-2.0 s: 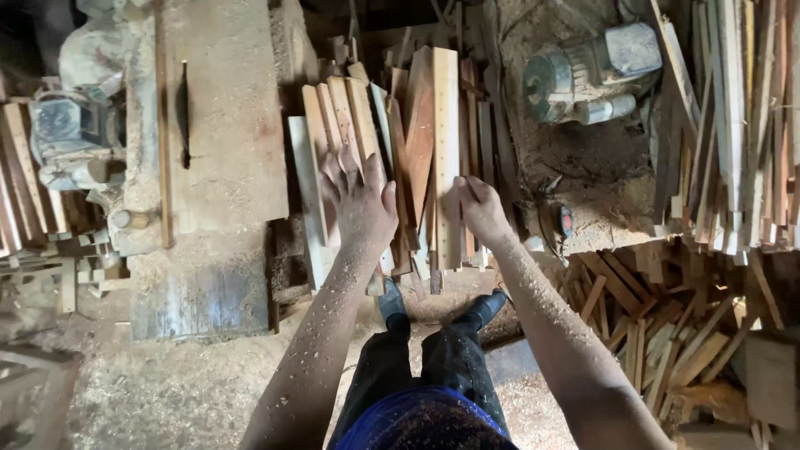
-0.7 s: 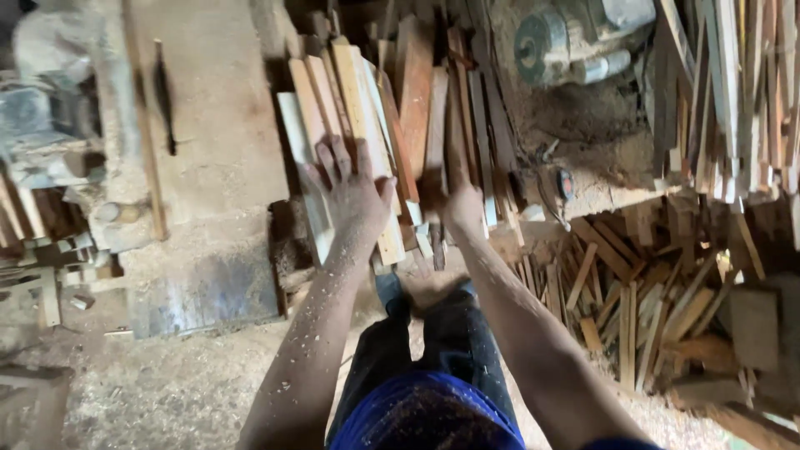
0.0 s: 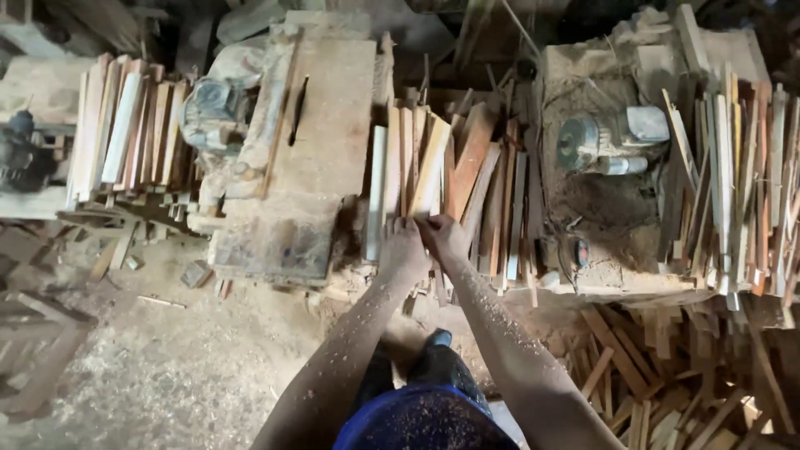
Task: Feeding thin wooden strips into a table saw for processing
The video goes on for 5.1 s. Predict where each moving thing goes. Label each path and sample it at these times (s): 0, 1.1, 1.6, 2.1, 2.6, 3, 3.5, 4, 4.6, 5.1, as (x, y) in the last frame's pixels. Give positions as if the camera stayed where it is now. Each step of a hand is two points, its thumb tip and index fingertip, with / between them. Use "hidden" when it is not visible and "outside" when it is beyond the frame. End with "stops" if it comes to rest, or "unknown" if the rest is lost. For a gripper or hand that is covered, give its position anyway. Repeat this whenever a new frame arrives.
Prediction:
yellow, white and reddish-brown wooden strip: (428, 181) (279, 229) (259, 213) (270, 205) (269, 181) (269, 156) (272, 131) (281, 136) (197, 209) (259, 227)
left hand: (428, 254)/(414, 224) (262, 273)/(263, 267) (237, 303)/(227, 256) (244, 308)/(247, 250) (249, 274)/(256, 227) (245, 242)/(256, 201) (254, 211)/(264, 175) (274, 207)/(269, 189) (173, 221)/(190, 240) (231, 289)/(226, 250)
right hand: (412, 223)/(420, 218) (291, 201)/(294, 213) (281, 191)/(291, 188) (289, 178)/(294, 175) (277, 163)/(284, 161) (282, 191)/(291, 186) (282, 165)/(289, 160) (302, 186)/(303, 181) (185, 185)/(190, 203) (277, 202)/(289, 201)

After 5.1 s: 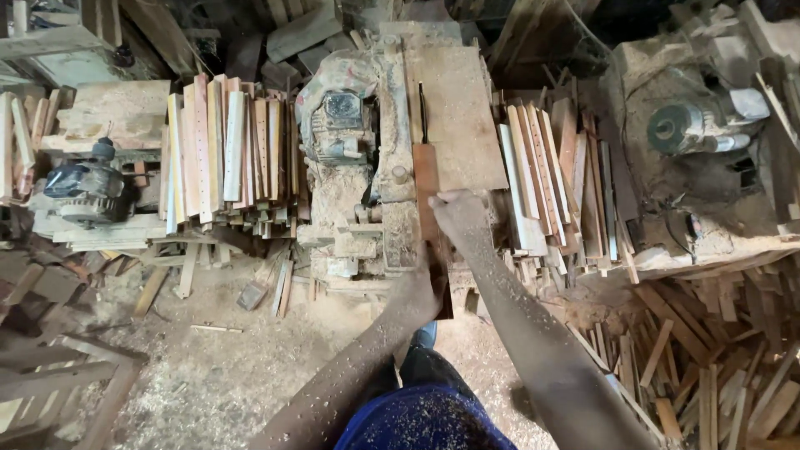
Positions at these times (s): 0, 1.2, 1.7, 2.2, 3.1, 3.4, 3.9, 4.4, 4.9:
yellow wooden strip with a row of holes: hidden hidden hidden hidden hidden (547, 199) (542, 199) (539, 170) (375, 120)
yellow, white and reddish-brown wooden strip: (430, 225) (421, 155) (423, 183) (413, 133) (509, 180) hidden hidden hidden hidden
left hand: (451, 281)/(426, 246) (430, 238)/(422, 196) (437, 267)/(426, 220) (422, 199)/(414, 171) (493, 228)/(494, 231) (560, 219)/(544, 217) (542, 255)/(532, 256) (541, 219)/(528, 218) (370, 220)/(369, 208)
right hand: (424, 202)/(430, 200) (429, 188)/(432, 186) (433, 216)/(439, 215) (422, 161)/(424, 160) (525, 217)/(531, 215) (554, 195)/(557, 196) (546, 198)/(549, 200) (544, 189)/(543, 189) (376, 163)/(378, 159)

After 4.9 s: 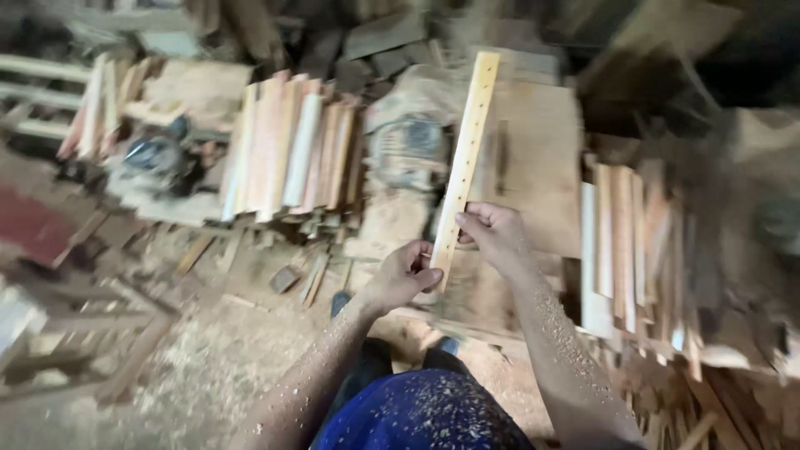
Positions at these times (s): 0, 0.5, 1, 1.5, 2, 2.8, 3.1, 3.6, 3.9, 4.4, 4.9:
yellow wooden strip with a row of holes: (465, 169) (292, 151) (253, 140) (252, 147) stops
pale pinkish wooden strip with holes: hidden hidden hidden hidden hidden (619, 231) (611, 234) (626, 260) (629, 276) (559, 273) (489, 276)
left hand: (437, 273)/(438, 257) (289, 227)/(276, 214) (255, 204)/(244, 191) (278, 185)/(277, 173) (508, 271)/(510, 248) (624, 310)/(609, 291) (601, 300)/(589, 285) (615, 300)/(609, 309) (633, 351)/(613, 304) (552, 328)/(542, 322) (495, 337)/(478, 328)
right hand: (459, 218)/(459, 210) (296, 182)/(306, 181) (269, 171)/(268, 172) (290, 169)/(294, 162) (521, 241)/(533, 229) (611, 280)/(611, 284) (603, 284)/(611, 295) (618, 308)/(610, 303) (621, 301)/(612, 292) (557, 269)/(566, 253) (488, 268)/(491, 258)

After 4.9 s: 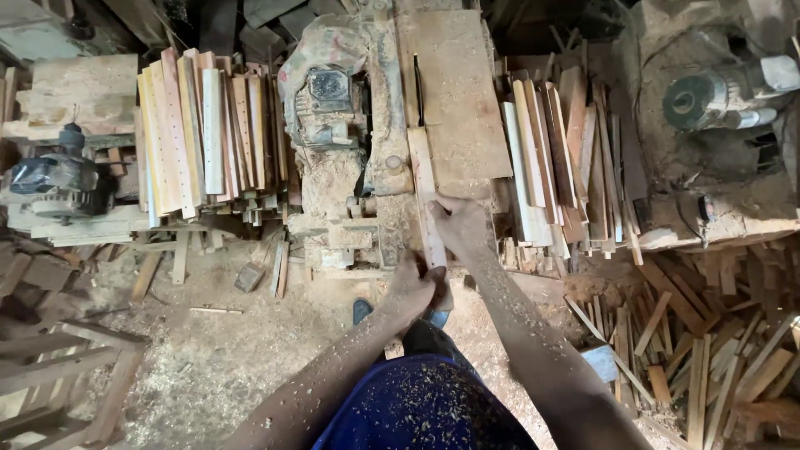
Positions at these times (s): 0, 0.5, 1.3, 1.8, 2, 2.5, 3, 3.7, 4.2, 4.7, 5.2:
yellow, white and reddish-brown wooden strip: (565, 148) (565, 148) (565, 148) (565, 148) (565, 148) (565, 148) (562, 158) (607, 147) (607, 147) (589, 156) (597, 127)
pale pinkish wooden strip with holes: (429, 212) (380, 153) (197, 117) (191, 122) stops
tan wooden strip with holes: hidden hidden hidden hidden hidden (531, 149) (531, 149) (537, 143) (519, 158) (513, 164) (522, 143)
left hand: (446, 270)/(429, 266) (387, 225)/(384, 218) (218, 178)/(181, 168) (266, 179)/(258, 154) (356, 178)/(353, 151) (573, 208)/(561, 184) (572, 201)/(555, 188) (579, 170)/(565, 181) (533, 158)/(541, 186) (522, 164)/(535, 184) (556, 183)/(529, 187)
right hand: (426, 206)/(428, 195) (384, 204)/(387, 188) (208, 148)/(217, 133) (271, 165)/(272, 157) (352, 154)/(352, 144) (575, 188)/(581, 183) (551, 204)/(563, 192) (554, 209)/(552, 208) (530, 190)/(524, 194) (569, 198)/(572, 194) (550, 216)/(550, 218)

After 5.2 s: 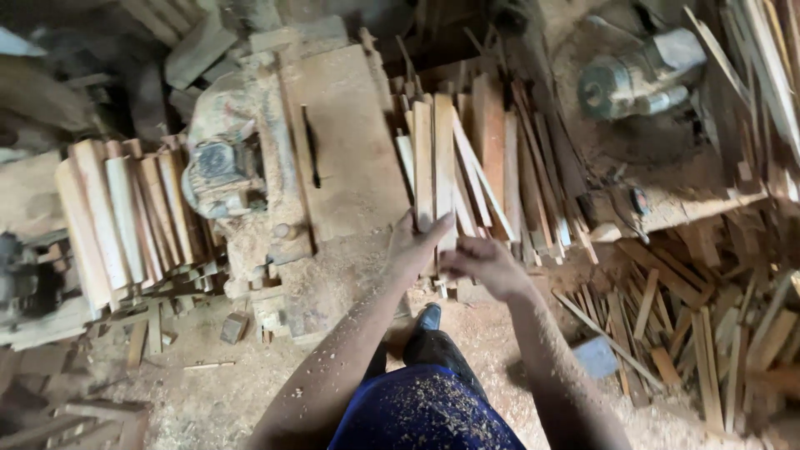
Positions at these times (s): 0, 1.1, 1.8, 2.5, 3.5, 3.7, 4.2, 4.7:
yellow, white and reddish-brown wooden strip: (444, 175) outside hidden hidden hidden hidden hidden hidden
tan wooden strip with holes: (424, 175) (76, 229) (65, 244) (55, 257) stops
plain pinkish wooden strip: hidden hidden hidden (457, 173) (371, 233) (361, 239) (326, 264) (327, 268)
left hand: (451, 219)/(432, 223) (50, 267)/(46, 255) (111, 245)/(116, 249) (406, 245)/(408, 234) (384, 260)/(374, 254) (366, 265)/(366, 264) (320, 283)/(342, 292) (324, 294)/(333, 285)
right hand: (442, 260)/(446, 260) (65, 283)/(91, 267) (112, 273)/(122, 252) (463, 215)/(475, 205) (399, 271)/(404, 265) (380, 240)/(384, 239) (311, 242)/(335, 237) (338, 274)/(300, 231)

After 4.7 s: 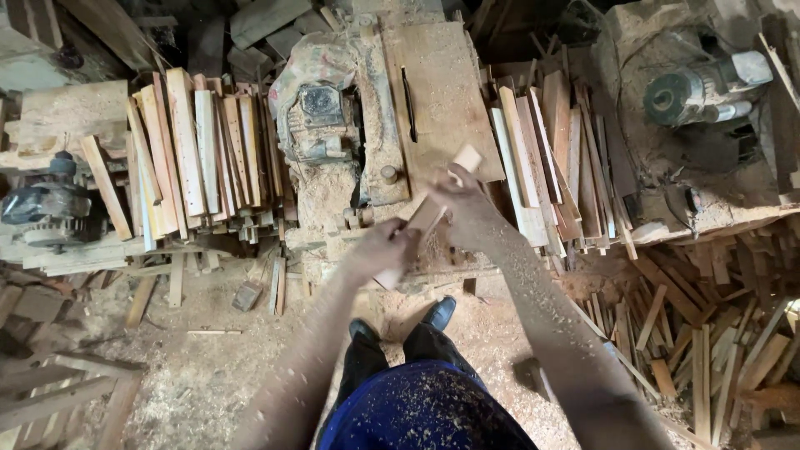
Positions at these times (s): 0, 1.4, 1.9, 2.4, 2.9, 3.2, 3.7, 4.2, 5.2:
plain pinkish wooden strip: (429, 215) (418, 192) (411, 160) (404, 135) (414, 184) (429, 208) (419, 206) (414, 194) (404, 135)
left hand: (423, 239)/(424, 235) (432, 275)/(416, 225) (435, 240)/(412, 192) (418, 198)/(402, 169) (435, 254)/(409, 225) (420, 206)/(427, 241) (432, 250)/(415, 218) (437, 277)/(414, 221) (432, 198)/(420, 174)
right hand: (433, 224)/(407, 176) (415, 176)/(416, 170) (419, 187)/(420, 181) (411, 172)/(412, 167) (430, 223)/(431, 226) (422, 225)/(424, 184) (416, 189)/(419, 188) (407, 179)/(411, 175) (421, 170)/(423, 174)

